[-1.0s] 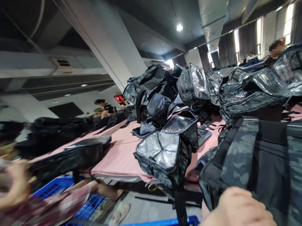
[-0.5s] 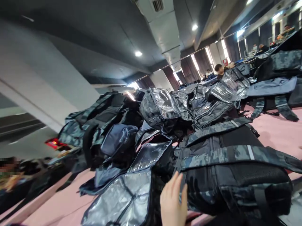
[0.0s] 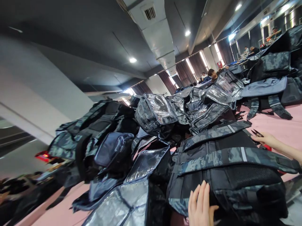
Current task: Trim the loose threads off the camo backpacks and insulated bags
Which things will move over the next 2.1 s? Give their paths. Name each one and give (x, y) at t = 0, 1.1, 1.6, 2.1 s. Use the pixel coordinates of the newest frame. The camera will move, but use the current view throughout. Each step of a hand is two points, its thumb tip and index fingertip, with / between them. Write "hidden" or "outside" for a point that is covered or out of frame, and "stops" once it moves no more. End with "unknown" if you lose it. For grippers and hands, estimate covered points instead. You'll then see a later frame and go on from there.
camo backpack with black padded back: (226, 173) (216, 187) (202, 205) (213, 203)
small black thread snips: (258, 134) hidden hidden (241, 196)
left hand: (206, 201)/(207, 186) outside/(244, 215) outside outside

